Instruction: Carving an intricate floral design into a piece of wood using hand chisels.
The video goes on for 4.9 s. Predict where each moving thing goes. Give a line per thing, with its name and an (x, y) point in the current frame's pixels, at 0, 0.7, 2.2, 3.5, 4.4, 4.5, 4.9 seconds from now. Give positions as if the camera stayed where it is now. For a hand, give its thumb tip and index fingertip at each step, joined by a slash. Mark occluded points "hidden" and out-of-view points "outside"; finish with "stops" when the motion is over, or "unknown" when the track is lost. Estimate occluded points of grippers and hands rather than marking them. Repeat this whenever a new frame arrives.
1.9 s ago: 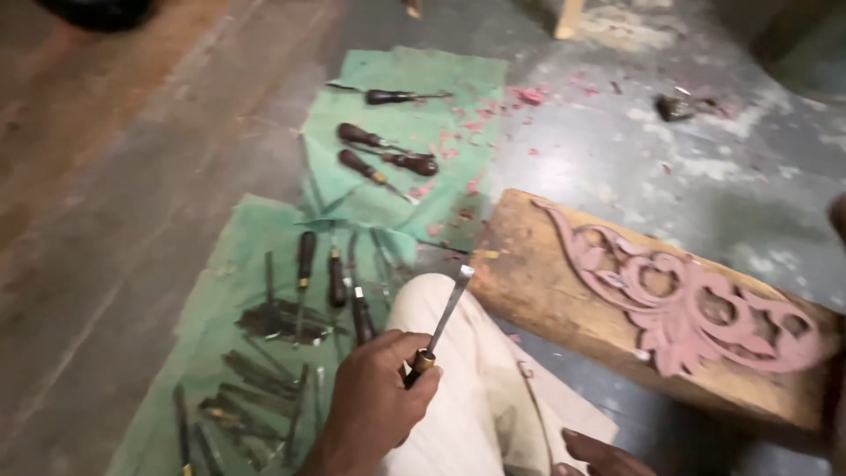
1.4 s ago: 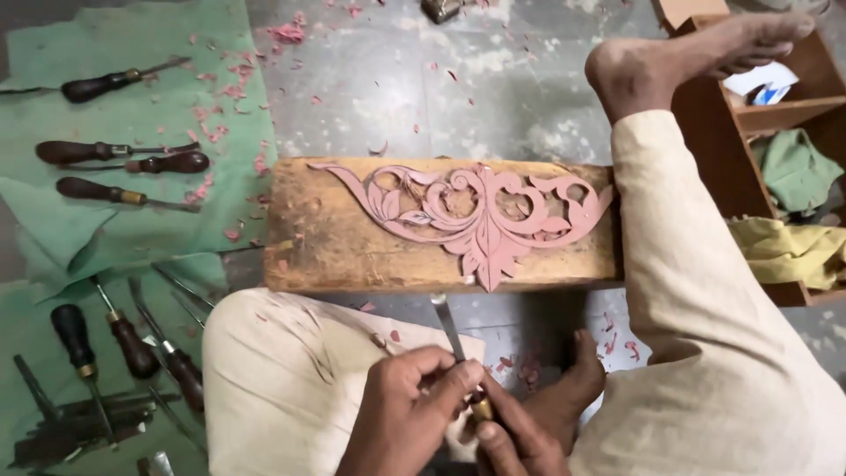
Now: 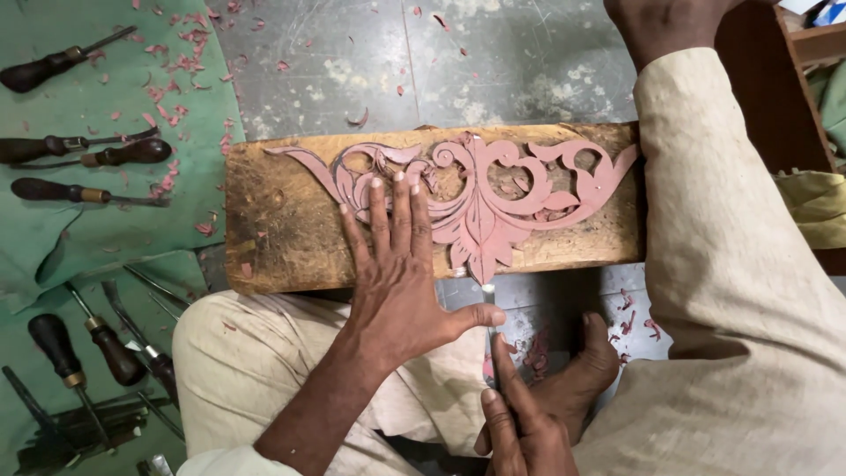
steel chisel with dark wooden handle: (501, 383) (499, 377) (499, 374) (494, 375) (497, 344) (499, 341) (498, 367)
left hand: (502, 322)/(409, 188) (504, 314)/(407, 190) (499, 316)/(403, 187) (498, 323)/(403, 189) (491, 282)/(396, 184) (490, 280)/(395, 184) (497, 304)/(398, 184)
right hand: (487, 395)/(492, 344) (484, 384)/(488, 334) (496, 389)/(494, 345) (490, 374)/(496, 330) (486, 351)/(489, 291) (488, 351)/(491, 299) (485, 378)/(492, 330)

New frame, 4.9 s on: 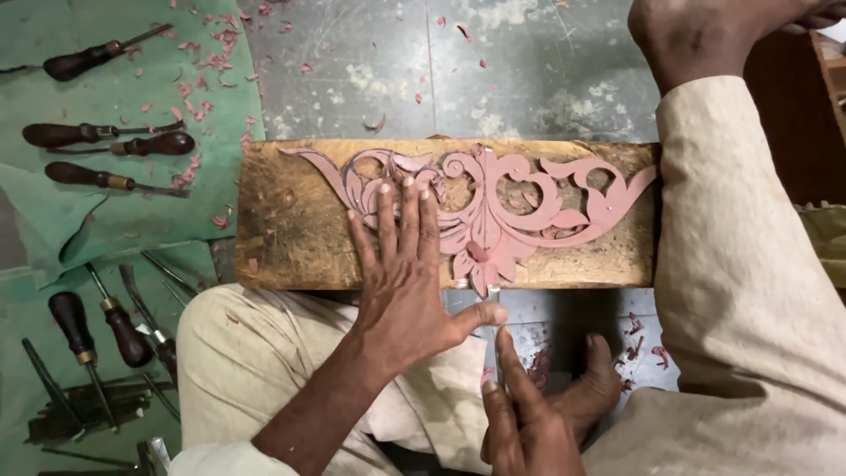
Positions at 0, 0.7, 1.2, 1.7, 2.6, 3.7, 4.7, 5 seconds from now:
steel chisel with dark wooden handle: (502, 382) (511, 371) (507, 360) (523, 345) (493, 388) (499, 379) (569, 325) (538, 362)
left hand: (506, 319)/(417, 193) (504, 306)/(412, 195) (502, 296)/(409, 192) (496, 282)/(405, 190) (497, 337)/(405, 196) (497, 320)/(409, 194) (490, 272)/(404, 191) (472, 255)/(404, 186)
right hand: (489, 392)/(499, 344) (531, 368)/(516, 347) (499, 372)/(506, 331) (507, 356)/(506, 306) (482, 399)/(490, 340) (481, 385)/(493, 339) (561, 336)/(573, 273) (529, 369)/(541, 310)

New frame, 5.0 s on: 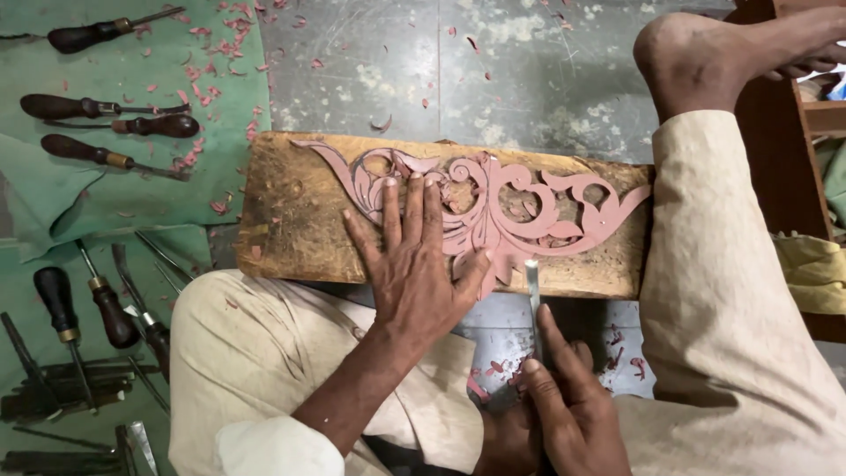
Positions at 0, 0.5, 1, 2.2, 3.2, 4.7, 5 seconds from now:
steel chisel with dark wooden handle: (539, 360) (543, 365) (540, 361) (512, 364) (517, 366) (537, 349) (510, 363)
left hand: (484, 254)/(424, 183) (492, 255)/(425, 187) (483, 254)/(423, 186) (508, 298)/(424, 188) (503, 285)/(420, 181) (518, 317)/(425, 195) (509, 306)/(425, 193)
right hand: (531, 366)/(545, 311) (533, 374)/(549, 321) (531, 368)/(542, 315) (501, 373)/(507, 338) (508, 378)/(510, 328) (535, 357)/(538, 304) (496, 366)/(508, 331)

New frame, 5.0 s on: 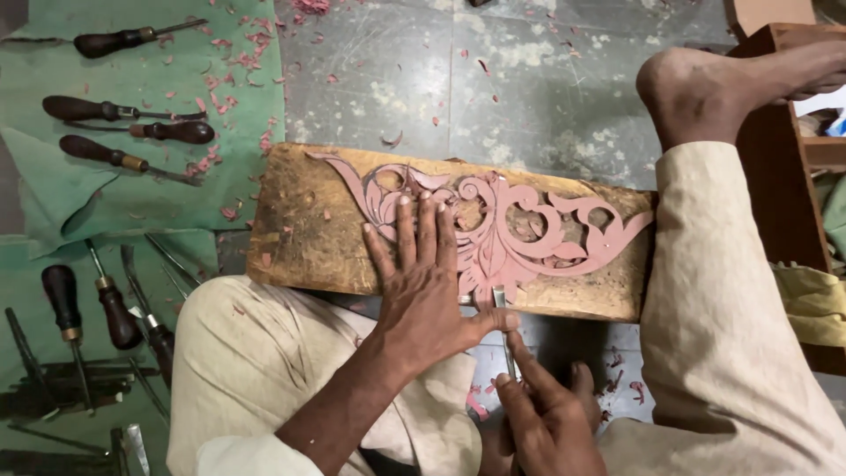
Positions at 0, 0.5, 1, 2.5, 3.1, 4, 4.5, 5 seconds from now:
steel chisel with dark wooden handle: (514, 377) (546, 345) (584, 380) (472, 397) (474, 412) (462, 389) (471, 413) (474, 406)
left hand: (515, 320)/(435, 207) (525, 297)/(430, 206) (491, 368)/(422, 211) (488, 348)/(423, 213) (487, 361)/(420, 216) (482, 331)/(421, 214) (485, 361)/(420, 214) (485, 354)/(420, 211)
right hand: (500, 379)/(513, 345) (531, 351)/(525, 307) (586, 380)/(608, 321) (464, 400)/(482, 355) (463, 418)/(471, 378) (455, 392)/(474, 341) (464, 420)/(480, 380) (461, 409)/(470, 366)

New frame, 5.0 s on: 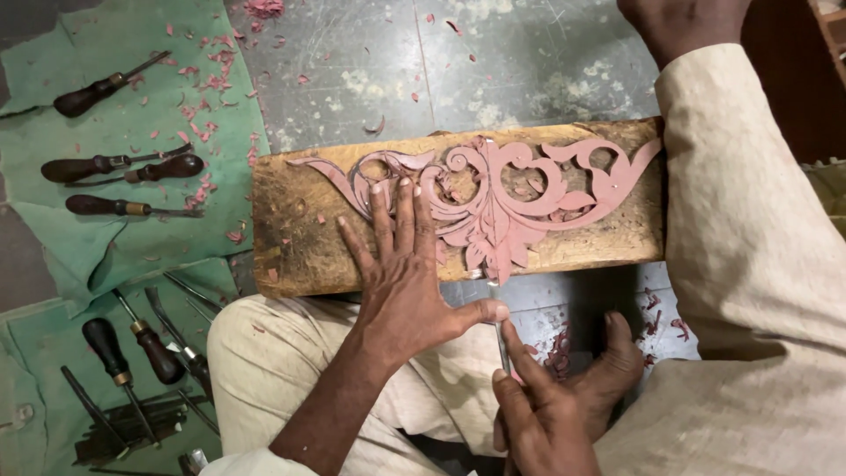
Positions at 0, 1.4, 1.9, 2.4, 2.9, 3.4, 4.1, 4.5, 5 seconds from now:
steel chisel with dark wooden handle: (508, 372) (495, 355) (501, 369) (497, 353) (492, 335) (498, 349) (482, 332) (468, 323) (488, 347)
left hand: (507, 320)/(413, 186) (501, 301)/(412, 190) (502, 313)/(411, 192) (500, 300)/(411, 187) (490, 283)/(408, 188) (500, 300)/(410, 187) (486, 276)/(411, 187) (472, 267)/(410, 189) (491, 291)/(408, 186)
right hand: (493, 377)/(497, 332) (486, 360)/(495, 313) (490, 374)/(499, 325) (485, 355)/(495, 308) (480, 336)/(487, 289) (487, 352)/(493, 305) (475, 329)/(484, 282) (461, 316)/(477, 269) (475, 344)/(490, 297)

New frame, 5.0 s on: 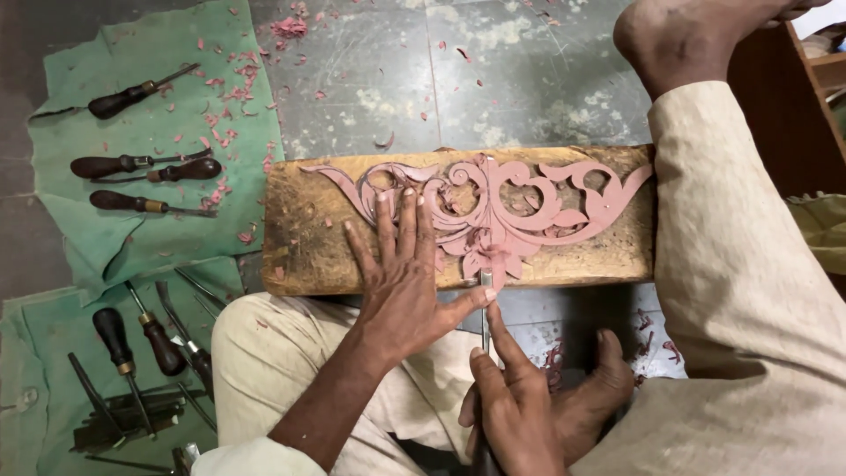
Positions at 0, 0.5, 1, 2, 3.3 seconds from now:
steel chisel with dark wooden handle: (485, 354) (463, 335) (503, 362) (446, 312) (454, 323)
left hand: (491, 299)/(416, 195) (473, 272)/(419, 197) (452, 223)/(416, 182) (433, 240)/(418, 192) (463, 259)/(423, 182)
right hand: (473, 350)/(489, 307) (459, 330)/(484, 283) (491, 363)/(506, 315) (435, 309)/(460, 253) (450, 313)/(483, 278)

